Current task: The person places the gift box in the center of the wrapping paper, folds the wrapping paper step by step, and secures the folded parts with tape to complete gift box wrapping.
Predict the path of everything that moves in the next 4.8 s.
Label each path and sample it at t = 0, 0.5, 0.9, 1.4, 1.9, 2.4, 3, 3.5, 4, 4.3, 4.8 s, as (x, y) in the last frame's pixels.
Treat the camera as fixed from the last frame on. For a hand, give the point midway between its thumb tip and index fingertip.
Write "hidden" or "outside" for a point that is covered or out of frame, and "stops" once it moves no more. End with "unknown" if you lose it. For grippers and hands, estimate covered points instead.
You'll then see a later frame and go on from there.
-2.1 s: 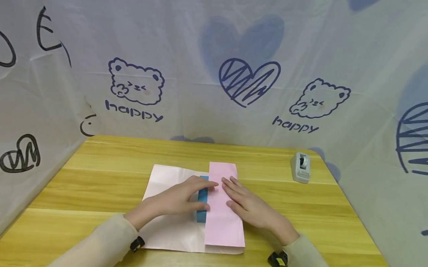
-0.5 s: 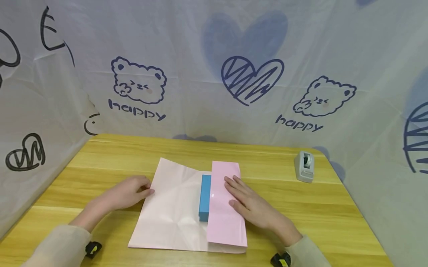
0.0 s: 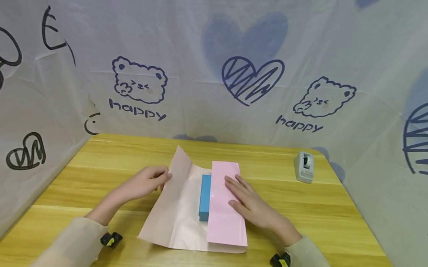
pink wrapping paper: (197, 205) (218, 203) stops
left hand: (169, 178) (196, 170) (210, 169) (224, 181) (224, 187) (223, 191) (221, 190) (211, 158) (212, 159) (210, 158) (208, 158)

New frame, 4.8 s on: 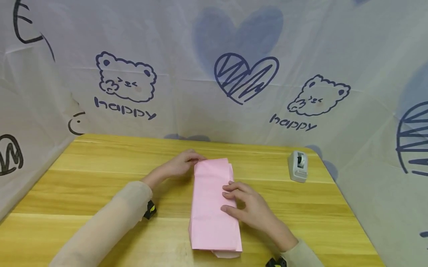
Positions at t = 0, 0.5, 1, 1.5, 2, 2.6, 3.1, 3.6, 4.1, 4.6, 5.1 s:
left hand: (201, 159) (200, 161) (196, 165) (194, 158) (195, 174) (195, 172) (196, 170) (198, 165) (198, 163) (195, 168) (190, 191)

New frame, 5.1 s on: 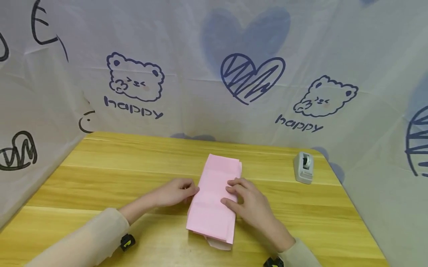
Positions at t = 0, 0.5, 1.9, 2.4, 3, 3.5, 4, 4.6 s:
left hand: (195, 189) (191, 211) (181, 226) (179, 226) (189, 226) (192, 206) stops

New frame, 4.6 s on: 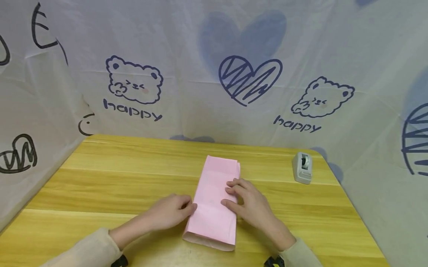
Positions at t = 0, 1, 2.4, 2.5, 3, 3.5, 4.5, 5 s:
left hand: (192, 207) (194, 215) (188, 229) (188, 229) (197, 201) (217, 188) unknown

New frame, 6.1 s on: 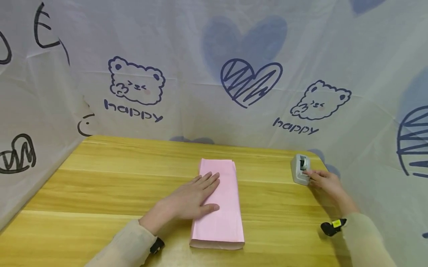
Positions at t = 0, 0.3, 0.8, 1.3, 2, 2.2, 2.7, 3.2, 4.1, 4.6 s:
piece of clear tape: hidden hidden (303, 177) (303, 179) (302, 177) (288, 178) (250, 187) (239, 189) stops
right hand: (299, 172) (298, 174) (301, 178) (300, 181) (296, 179) (283, 175) (247, 182) (237, 176) (232, 172) (234, 175)

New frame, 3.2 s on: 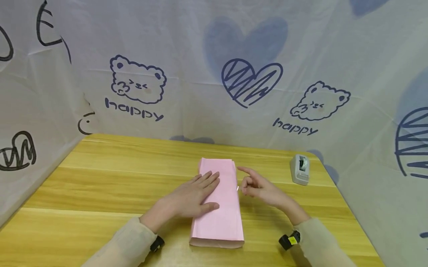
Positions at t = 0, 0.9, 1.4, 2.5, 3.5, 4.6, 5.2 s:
right hand: (237, 175) (232, 171) (234, 175) (233, 175) (229, 179) (223, 194) (222, 194)

